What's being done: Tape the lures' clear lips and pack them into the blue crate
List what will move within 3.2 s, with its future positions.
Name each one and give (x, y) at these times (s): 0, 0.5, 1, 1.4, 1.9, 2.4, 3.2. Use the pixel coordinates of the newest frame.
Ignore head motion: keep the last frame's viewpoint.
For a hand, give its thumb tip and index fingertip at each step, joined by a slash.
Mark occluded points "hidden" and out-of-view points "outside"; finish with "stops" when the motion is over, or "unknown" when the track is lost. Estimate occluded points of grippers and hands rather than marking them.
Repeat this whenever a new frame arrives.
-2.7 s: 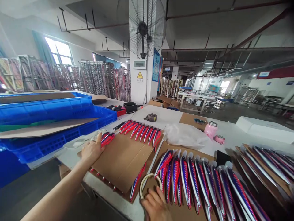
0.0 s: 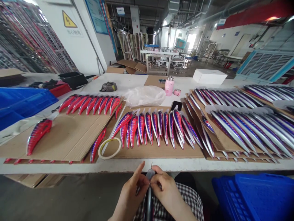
left hand: (143, 184)/(145, 163) (146, 185)/(149, 187) (142, 186)/(147, 186) (143, 185)/(145, 189) (144, 183)/(145, 189) (142, 181)/(148, 179) (147, 185)/(148, 190)

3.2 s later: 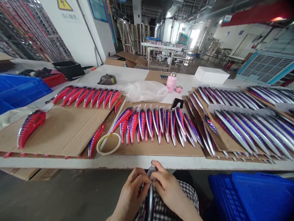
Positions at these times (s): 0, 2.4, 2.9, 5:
red and purple striped lure: (150, 198) (134, 121) stops
roll of masking tape: (108, 144) (108, 144) (112, 159) (109, 144)
left hand: (147, 182)/(149, 187) (91, 157)/(98, 151) (96, 177)/(94, 162) unknown
right hand: (156, 183)/(148, 182) (128, 169)/(116, 167) (113, 172)/(111, 174) (121, 162)/(111, 160)

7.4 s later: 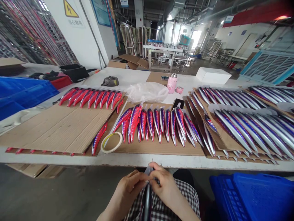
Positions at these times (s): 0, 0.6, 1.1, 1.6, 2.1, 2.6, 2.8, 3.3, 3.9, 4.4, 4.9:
left hand: (145, 182)/(149, 181) (141, 182)/(143, 183) (141, 178)/(147, 175) (144, 182)/(146, 185) (143, 184)/(146, 189) (143, 183)/(145, 188) (143, 184)/(146, 189) (145, 183)/(147, 187) stops
right hand: (155, 181)/(148, 184) (154, 182)/(147, 184) (153, 182)/(148, 186) (153, 180)/(149, 186) (152, 183)/(149, 186) (155, 183)/(150, 188) (156, 180)/(149, 181) (154, 182)/(149, 187) (153, 177)/(147, 184) (152, 181)/(155, 188) (153, 179)/(151, 185)

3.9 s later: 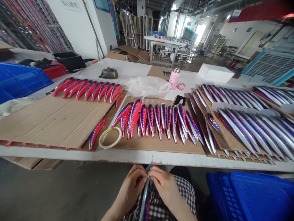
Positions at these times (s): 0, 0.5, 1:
right hand: (152, 174)/(147, 180) (152, 178)/(154, 185) (152, 175)/(150, 182)

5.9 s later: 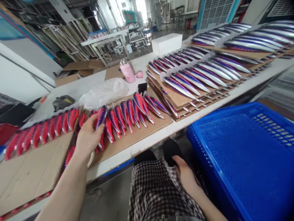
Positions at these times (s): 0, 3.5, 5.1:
left hand: (103, 124)/(98, 115) (127, 147)/(126, 147) (104, 165)/(119, 159)
right hand: (177, 167)/(173, 159) (166, 151)/(163, 147) (134, 111)/(132, 100)

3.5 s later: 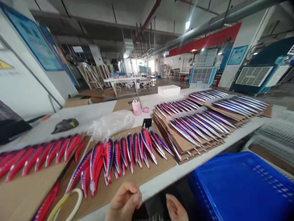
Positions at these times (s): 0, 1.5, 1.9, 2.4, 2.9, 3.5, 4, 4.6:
red and purple striped lure: (147, 142) (145, 140) (156, 139) (157, 168) (157, 217) outside stops
left hand: (139, 193)/(134, 193) (111, 216)/(122, 209) (109, 214)/(114, 215) unknown
right hand: (168, 204)/(165, 196) (142, 147)/(142, 136) (154, 153)/(158, 140) unknown

